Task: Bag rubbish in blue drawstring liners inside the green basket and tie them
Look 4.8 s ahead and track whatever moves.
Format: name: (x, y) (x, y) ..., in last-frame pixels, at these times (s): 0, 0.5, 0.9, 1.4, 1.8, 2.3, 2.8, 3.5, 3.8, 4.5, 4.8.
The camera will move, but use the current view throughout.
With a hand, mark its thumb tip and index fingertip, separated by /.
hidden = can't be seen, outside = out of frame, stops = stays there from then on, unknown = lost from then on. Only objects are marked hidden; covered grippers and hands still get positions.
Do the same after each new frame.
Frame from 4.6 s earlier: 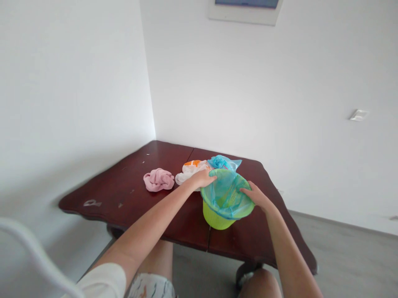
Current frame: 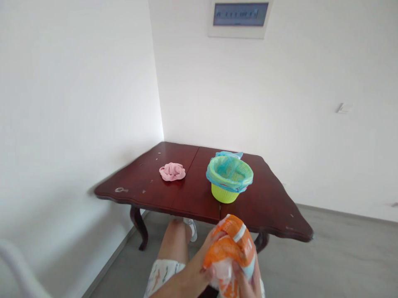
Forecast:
orange and white plastic bag: (229, 252) (214, 250) (216, 136) (233, 175) stops
left hand: (214, 279)/(227, 234) (203, 249)/(204, 227) (218, 150)/(199, 132) (236, 176)/(232, 175) (228, 166)/(225, 169) (210, 183)/(211, 181) (212, 176)/(212, 176) (217, 171)/(216, 173) (216, 173)/(216, 174) (204, 167)/(203, 166) (205, 167)/(203, 166)

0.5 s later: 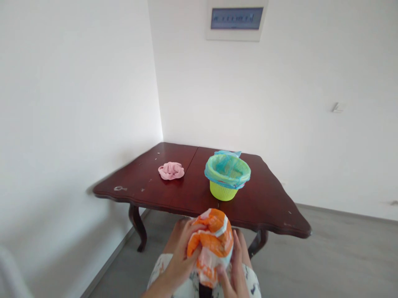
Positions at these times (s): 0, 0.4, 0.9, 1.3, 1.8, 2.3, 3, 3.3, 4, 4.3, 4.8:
orange and white plastic bag: (211, 244) (213, 132) (231, 173) stops
left hand: (200, 242)/(201, 221) (215, 146)/(196, 128) (234, 173)/(230, 173) (225, 163)/(223, 166) (209, 180)/(210, 178) (210, 173)/(210, 173) (215, 168)/(214, 170) (214, 170)/(214, 171) (202, 164)/(201, 163) (203, 164)/(201, 164) (212, 137)/(210, 139)

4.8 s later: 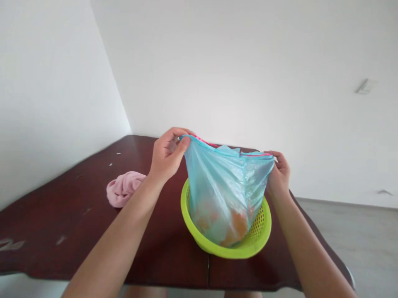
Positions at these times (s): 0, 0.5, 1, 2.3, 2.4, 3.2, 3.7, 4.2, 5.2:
blue liner with red drawstring: (226, 192) (225, 184) (223, 182) (226, 173) (226, 173) (226, 170) (226, 176) (222, 176) (227, 176)
left hand: (192, 137)/(189, 139) (191, 136)/(179, 140) (185, 143)/(194, 142) (163, 104)/(166, 117) (161, 103)/(165, 115) (160, 105)/(160, 131) (153, 102)/(173, 122) (143, 98)/(167, 99) (179, 121)/(169, 108)

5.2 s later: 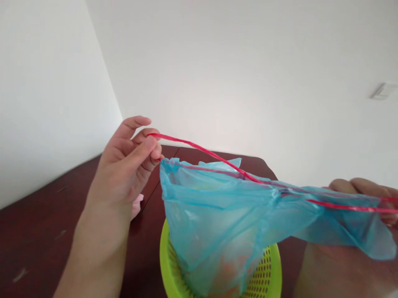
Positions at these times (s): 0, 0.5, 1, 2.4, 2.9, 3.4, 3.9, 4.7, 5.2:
blue liner with red drawstring: (221, 223) (221, 224) (206, 212) (209, 262) (211, 259) (213, 258) (207, 258) (212, 274) (230, 249)
left hand: (158, 140)/(148, 122) (175, 166)/(162, 170) (88, 158)/(117, 147) (239, 204)/(234, 222) (232, 187)/(214, 217) (211, 164)/(213, 180) (210, 165)/(208, 182) (227, 230)/(219, 258) (156, 197)/(167, 235)
right hand: outside outside outside/(355, 170) (225, 235)/(220, 189) (234, 201)/(235, 195) (260, 205)/(263, 207) (218, 224)/(211, 222) (242, 205)/(234, 211) (314, 165)/(309, 180)

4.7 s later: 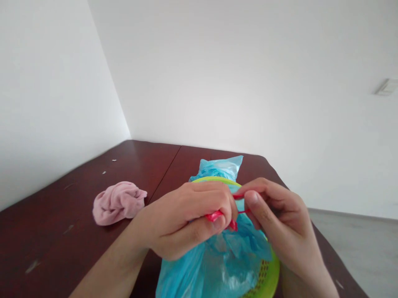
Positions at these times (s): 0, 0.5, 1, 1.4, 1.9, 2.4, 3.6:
blue liner with red drawstring: (215, 257) (232, 233) (238, 231) (231, 231) (237, 234) (219, 235) (231, 234)
left hand: (229, 214)/(220, 243) (161, 176)/(171, 218) (220, 247)/(201, 246) (221, 209)/(212, 211) (253, 269)/(268, 189) (223, 196)/(237, 191) (224, 249)/(241, 178)
right hand: (243, 194)/(236, 201) (315, 156)/(310, 171) (303, 155)/(299, 154) (263, 202)/(296, 150) (247, 188)/(249, 171) (236, 228)/(233, 174) (245, 201)/(237, 184)

